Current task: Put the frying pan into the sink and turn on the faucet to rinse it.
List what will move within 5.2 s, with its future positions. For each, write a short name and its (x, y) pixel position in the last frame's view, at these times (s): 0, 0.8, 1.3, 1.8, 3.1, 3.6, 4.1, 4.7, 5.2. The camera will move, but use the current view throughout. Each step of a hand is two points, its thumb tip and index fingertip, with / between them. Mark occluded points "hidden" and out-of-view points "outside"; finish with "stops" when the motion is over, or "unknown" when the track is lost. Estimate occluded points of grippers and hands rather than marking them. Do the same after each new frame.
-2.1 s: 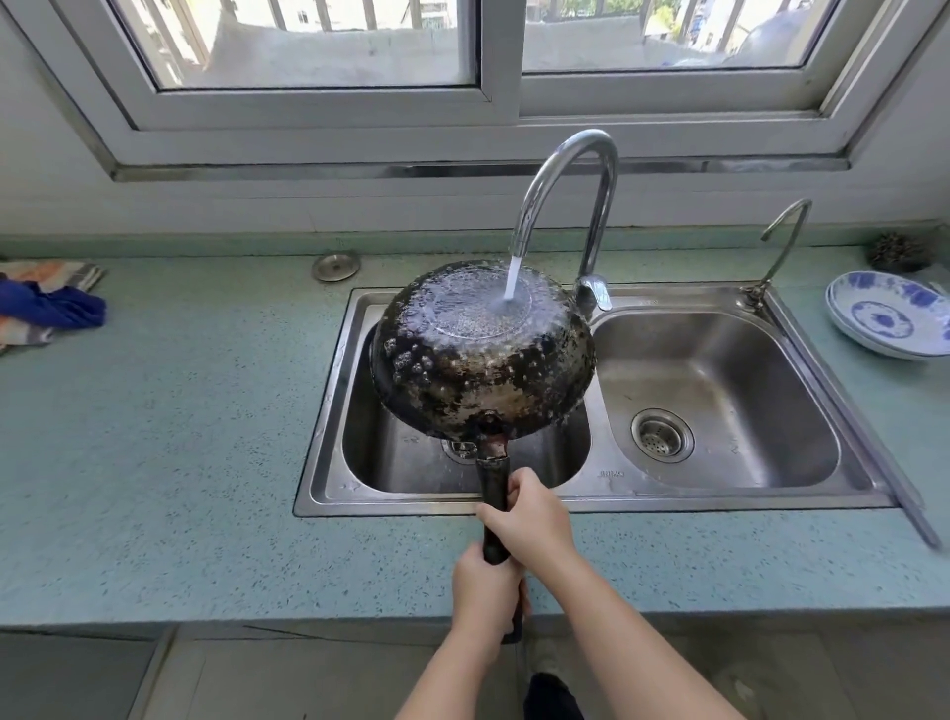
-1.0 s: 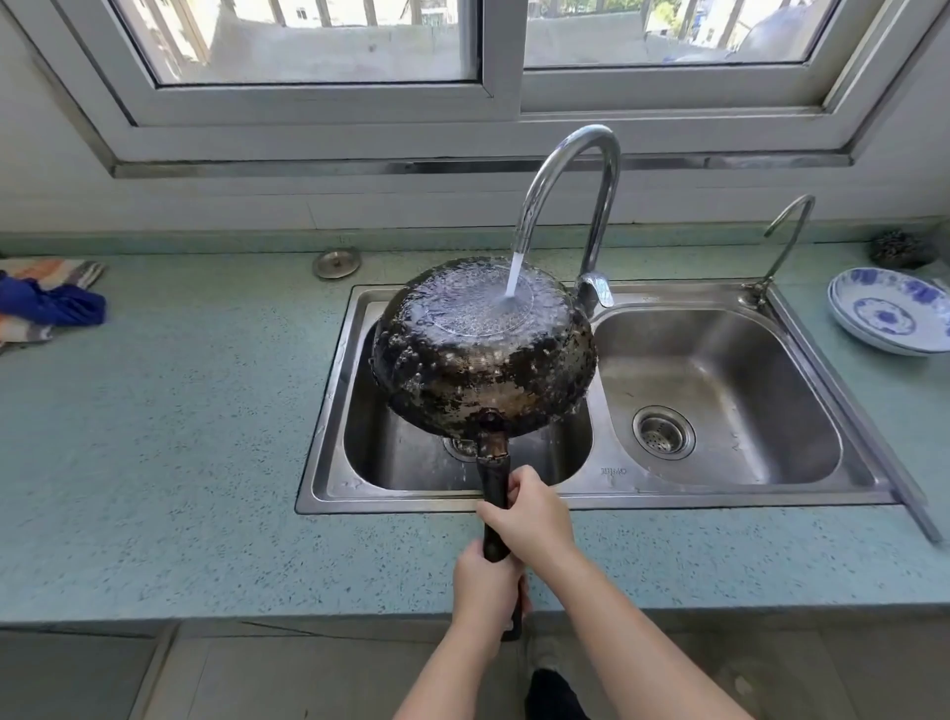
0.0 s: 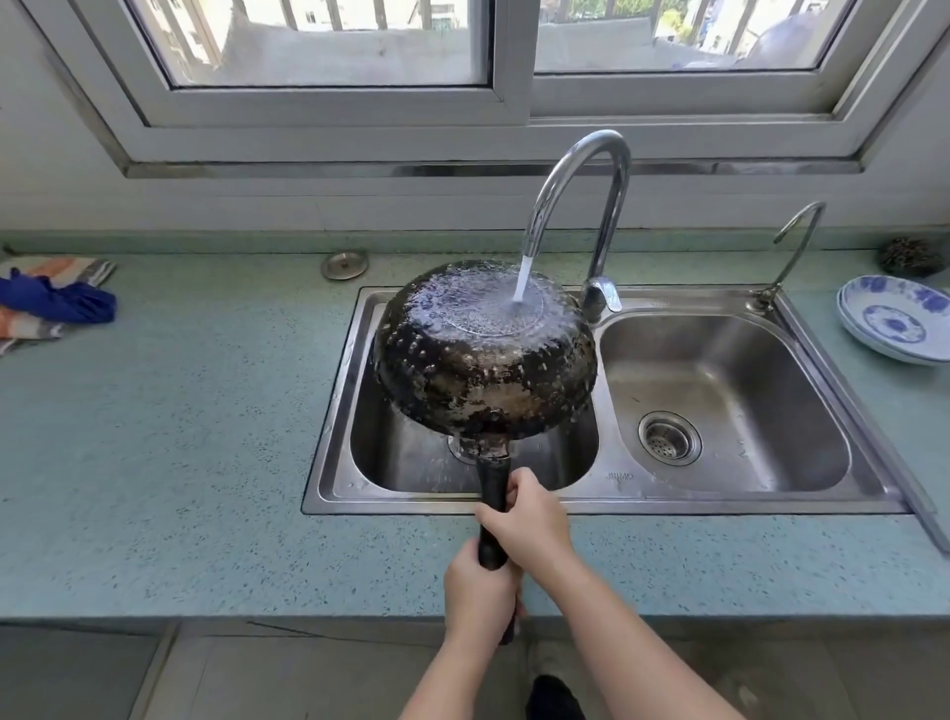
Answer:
black frying pan: (485, 352) (431, 343) (475, 344) (470, 371) stops
left hand: (513, 558)/(513, 565) (445, 550)/(444, 549) (461, 567)/(449, 558) (488, 557)/(459, 548) (488, 475)/(461, 444) (570, 417)/(555, 383) (589, 395)/(578, 365) (584, 407)/(576, 375) (575, 429)/(568, 393)
right hand: (478, 502)/(500, 493) (418, 489)/(430, 487) (447, 496)/(439, 503) (475, 509)/(461, 519) (524, 461)/(529, 436) (611, 372)/(617, 343) (614, 353)/(615, 312) (603, 376)/(607, 325) (597, 375)/(608, 327)

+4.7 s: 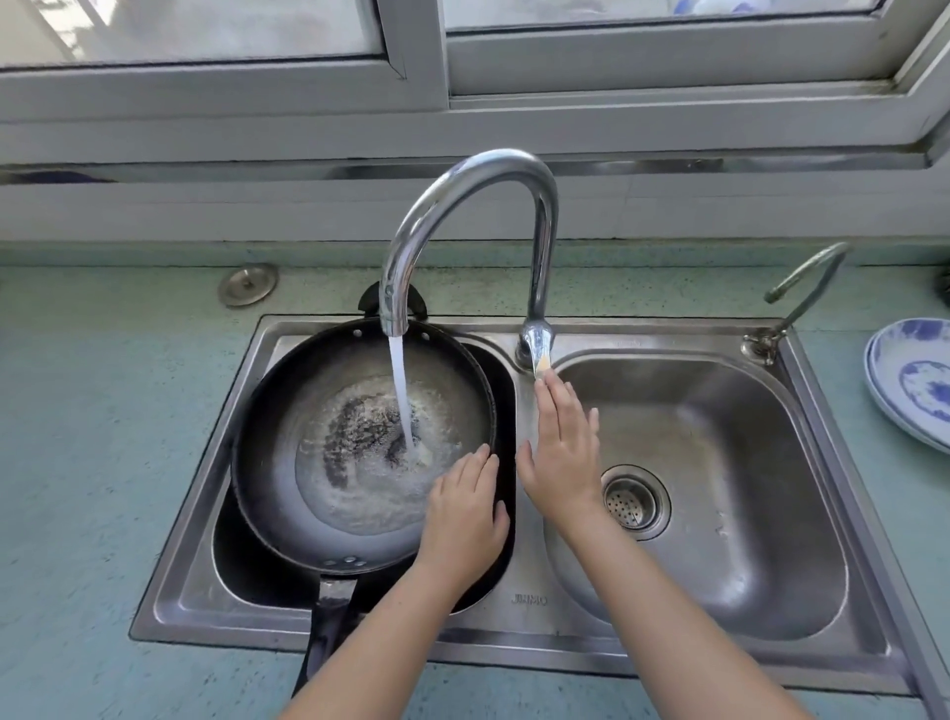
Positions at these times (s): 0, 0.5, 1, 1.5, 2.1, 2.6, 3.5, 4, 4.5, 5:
black frying pan: (364, 448) (364, 448) (364, 448) (364, 448) (356, 447) (348, 450) (356, 428) (360, 422) (348, 416) (335, 416)
left hand: (495, 503)/(493, 454) (479, 536)/(477, 485) (388, 592)/(383, 530) (315, 714)/(298, 634) outside/(309, 701) outside/(293, 709) outside outside/(309, 715) outside outside
right hand: (527, 460)/(536, 392) (519, 458)/(538, 395) (448, 530)/(478, 477) (354, 676)/(384, 607) (303, 699)/(325, 663) (280, 707)/(272, 704) (286, 654)/(259, 670) (285, 662)/(261, 688) (254, 674)/(247, 686) (241, 674)/(246, 681)

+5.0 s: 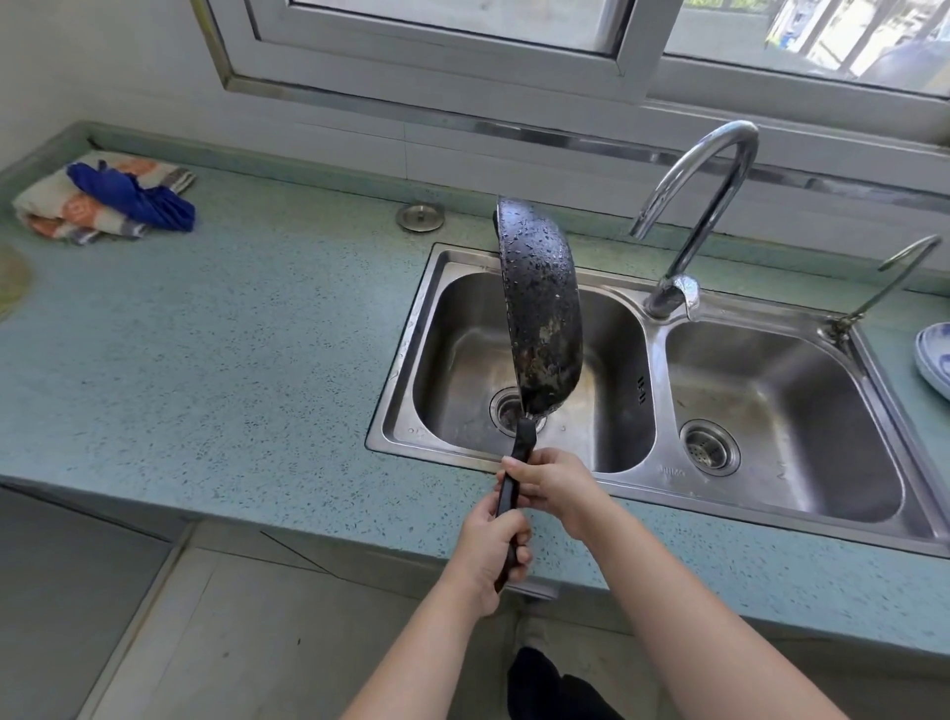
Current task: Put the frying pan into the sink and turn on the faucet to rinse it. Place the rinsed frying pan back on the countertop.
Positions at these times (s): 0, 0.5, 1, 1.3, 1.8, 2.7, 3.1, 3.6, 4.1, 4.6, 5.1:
black frying pan: (539, 310) (522, 310) (515, 311) (514, 310) (511, 312) (549, 320) (538, 342) (537, 344) (546, 338) stops
left hand: (524, 526)/(529, 506) (526, 524)/(528, 504) (526, 521)/(528, 500) (527, 520)/(529, 500) (528, 518)/(531, 501) (535, 526)/(528, 509) (550, 542)/(543, 515) (551, 535)/(546, 523) (561, 513)/(560, 521) (561, 525)/(554, 519) (576, 526)/(559, 520)
right hand: (498, 462)/(505, 465) (491, 460)/(505, 461) (489, 458)/(509, 458) (488, 458)/(509, 459) (487, 460)/(508, 460) (511, 462)/(506, 472) (527, 473)/(521, 478) (524, 478)/(522, 480) (508, 446)/(516, 458) (507, 455)/(526, 464) (517, 473)/(528, 475)

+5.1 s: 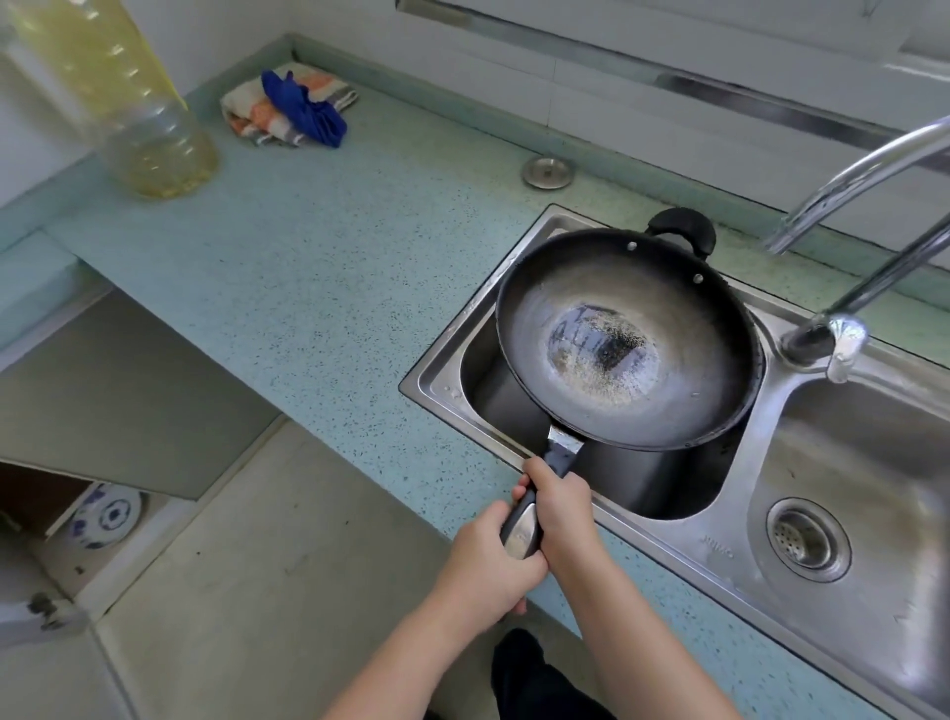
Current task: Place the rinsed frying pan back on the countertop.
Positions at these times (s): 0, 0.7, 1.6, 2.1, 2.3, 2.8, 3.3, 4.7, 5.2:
black frying pan: (628, 341) (390, 333) outside outside outside outside outside outside outside
left hand: (547, 552)/(536, 537) (348, 596)/(333, 588) outside outside outside outside outside outside outside
right hand: (520, 470)/(525, 477) (333, 497)/(324, 516) outside outside outside outside outside outside outside

